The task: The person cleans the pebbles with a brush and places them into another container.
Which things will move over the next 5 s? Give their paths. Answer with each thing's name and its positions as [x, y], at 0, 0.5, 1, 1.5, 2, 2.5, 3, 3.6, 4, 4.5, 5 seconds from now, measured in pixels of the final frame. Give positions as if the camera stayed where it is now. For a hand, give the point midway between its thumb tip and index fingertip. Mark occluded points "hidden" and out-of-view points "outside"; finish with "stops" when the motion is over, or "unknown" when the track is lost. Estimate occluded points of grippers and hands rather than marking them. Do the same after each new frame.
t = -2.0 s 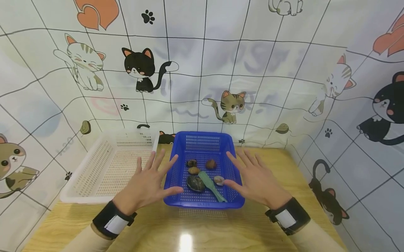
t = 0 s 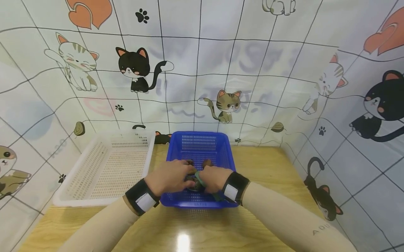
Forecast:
green scrub brush: [201, 180] [199, 177] [199, 176] [198, 175] [199, 176] [200, 176] [202, 173] [211, 165] [218, 161] [227, 159] [230, 156]
left hand: [198, 179] [198, 183] [195, 177] [188, 173] [186, 171] [188, 169] [194, 168] [198, 166] [199, 165] [205, 163] [206, 159]
right hand: [208, 190] [210, 190] [211, 188] [210, 188] [211, 189] [214, 184] [212, 175] [214, 166] [221, 161] [230, 160] [233, 158]

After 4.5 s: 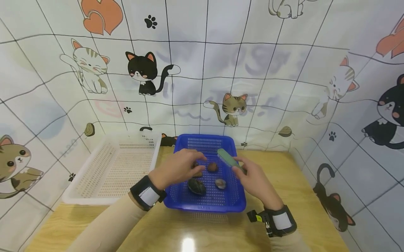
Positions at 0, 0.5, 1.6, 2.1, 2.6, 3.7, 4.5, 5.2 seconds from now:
green scrub brush: [232, 162] [235, 160] [245, 155] [245, 156] [246, 155] [244, 154] [241, 154] [231, 157]
reddish-brown pebble: [212, 167] [212, 167] [215, 167] [216, 167] [216, 167] [213, 156] [211, 154] [201, 154]
left hand: [209, 166] [211, 162] [219, 169] [219, 171] [218, 169] [218, 160] [215, 152] [203, 152]
right hand: [235, 163] [239, 162] [248, 157] [248, 158] [249, 157] [248, 157] [244, 157] [233, 159]

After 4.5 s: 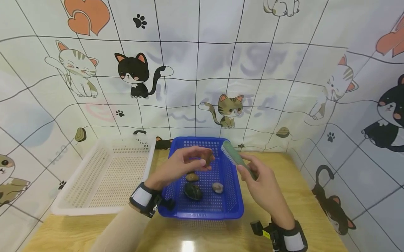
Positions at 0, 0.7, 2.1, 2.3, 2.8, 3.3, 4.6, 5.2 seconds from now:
green scrub brush: [237, 158] [227, 161] [215, 165] [216, 165] [209, 168] [207, 168] [205, 171] [209, 170]
reddish-brown pebble: [206, 158] [196, 158] [196, 161] [195, 160] [194, 161] [195, 162] [191, 160] [192, 160]
left hand: [211, 157] [198, 157] [199, 160] [198, 160] [197, 161] [199, 163] [196, 162] [195, 160]
right hand: [240, 161] [229, 164] [218, 167] [220, 164] [212, 169] [209, 169] [207, 172] [211, 171]

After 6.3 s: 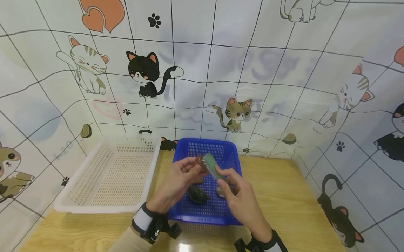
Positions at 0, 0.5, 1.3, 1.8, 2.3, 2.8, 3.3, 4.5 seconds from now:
left hand: [205, 163] [208, 169] [204, 163] [210, 168] [205, 163] [211, 169] [206, 163] [210, 169]

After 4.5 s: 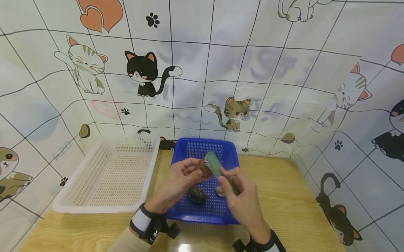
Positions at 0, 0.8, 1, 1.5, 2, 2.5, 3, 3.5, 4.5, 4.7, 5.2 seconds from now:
green scrub brush: [220, 172] [214, 168] [218, 167] [211, 173] [216, 171] [212, 178] [215, 173] [215, 179] [214, 174] [218, 169] [223, 168]
reddish-brown pebble: [205, 167] [204, 168] [203, 166] [197, 165] [201, 166] [197, 163] [200, 166] [198, 162] [201, 169] [203, 168] [200, 165]
right hand: [223, 178] [215, 173] [217, 174] [213, 177] [219, 169] [215, 176] [217, 174] [218, 178] [217, 175] [221, 171] [226, 169]

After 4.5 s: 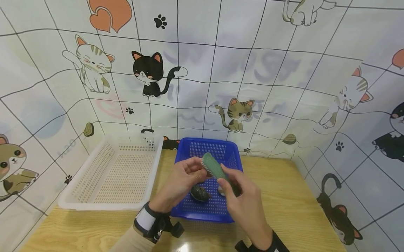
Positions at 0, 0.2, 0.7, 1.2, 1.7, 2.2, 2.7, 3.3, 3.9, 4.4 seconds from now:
green scrub brush: [218, 173] [222, 168] [227, 167] [228, 168] [227, 168] [227, 167] [225, 168] stops
left hand: [212, 168] [212, 168] [208, 162] [206, 163] [207, 164] [208, 164] [208, 161] [204, 158] [202, 158] [201, 156]
right hand: [222, 174] [225, 169] [231, 168] [231, 169] [231, 169] [231, 169] [229, 170] stops

